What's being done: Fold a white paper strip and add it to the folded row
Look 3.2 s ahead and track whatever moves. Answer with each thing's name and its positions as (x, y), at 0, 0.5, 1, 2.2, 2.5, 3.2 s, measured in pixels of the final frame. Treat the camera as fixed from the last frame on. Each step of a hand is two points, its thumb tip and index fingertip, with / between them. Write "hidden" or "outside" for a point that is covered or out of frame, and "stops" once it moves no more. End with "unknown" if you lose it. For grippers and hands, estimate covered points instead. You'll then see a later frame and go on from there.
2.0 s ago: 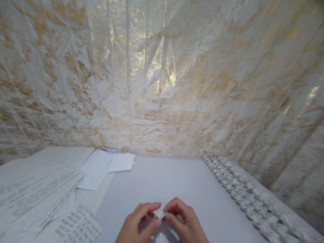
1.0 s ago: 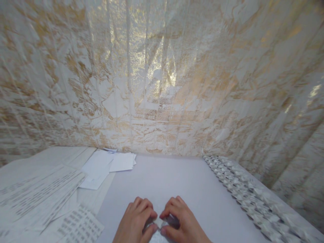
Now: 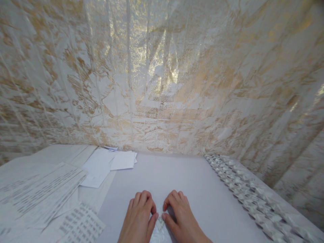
left hand: (151, 214)/(155, 217) (153, 216)/(162, 207) (159, 213)/(158, 218) (153, 229)/(155, 232) (153, 225)/(156, 228) (153, 225)/(158, 221)
right hand: (168, 216)/(164, 213) (174, 224)/(164, 209) (163, 223)/(163, 218) (163, 225)/(165, 225) (162, 226)/(164, 224) (171, 227)/(164, 221)

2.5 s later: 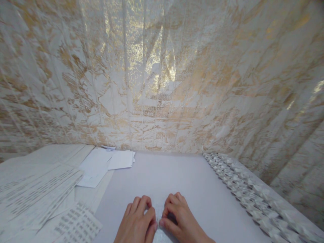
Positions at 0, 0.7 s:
left hand: (151, 223)/(154, 226) (150, 223)/(156, 220)
right hand: (160, 224)/(161, 222) (169, 224)/(162, 219)

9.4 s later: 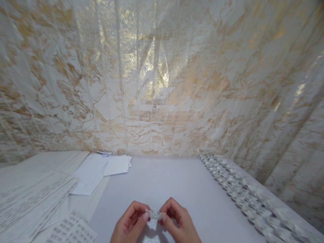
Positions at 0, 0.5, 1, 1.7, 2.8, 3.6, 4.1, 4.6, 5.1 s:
small folded white paper: (154, 215) (155, 222) (157, 216) (154, 217) (158, 229) (156, 232) (158, 236) (154, 229) (160, 234)
right hand: (156, 215)/(161, 219) (152, 224)/(158, 232) (157, 217)/(160, 223) (161, 217)/(156, 209) (165, 226)/(161, 216) (161, 237)/(154, 232) (164, 229)/(159, 225) (165, 242)/(156, 229) (166, 235)/(157, 227)

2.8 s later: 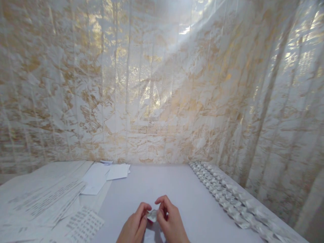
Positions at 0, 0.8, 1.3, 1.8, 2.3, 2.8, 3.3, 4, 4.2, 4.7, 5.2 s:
small folded white paper: (152, 215) (151, 217) (152, 219) (150, 217) (154, 220) (152, 222) (150, 223) (260, 228) (277, 242) outside outside
left hand: (147, 213)/(152, 213) (149, 217)/(151, 216) (149, 212)/(152, 213) (142, 215)/(149, 209) (145, 222)/(153, 214) (143, 225)/(153, 213) (143, 224)/(150, 213) (152, 226)/(155, 230) (153, 225)/(155, 231) (153, 226)/(155, 232) (152, 227)/(154, 233)
right hand: (158, 213)/(155, 206) (154, 219)/(150, 216) (157, 213)/(153, 212) (158, 227)/(151, 217) (159, 221)/(152, 215) (159, 224)/(149, 212) (159, 223)/(151, 219) (260, 232)/outside outside outside outside

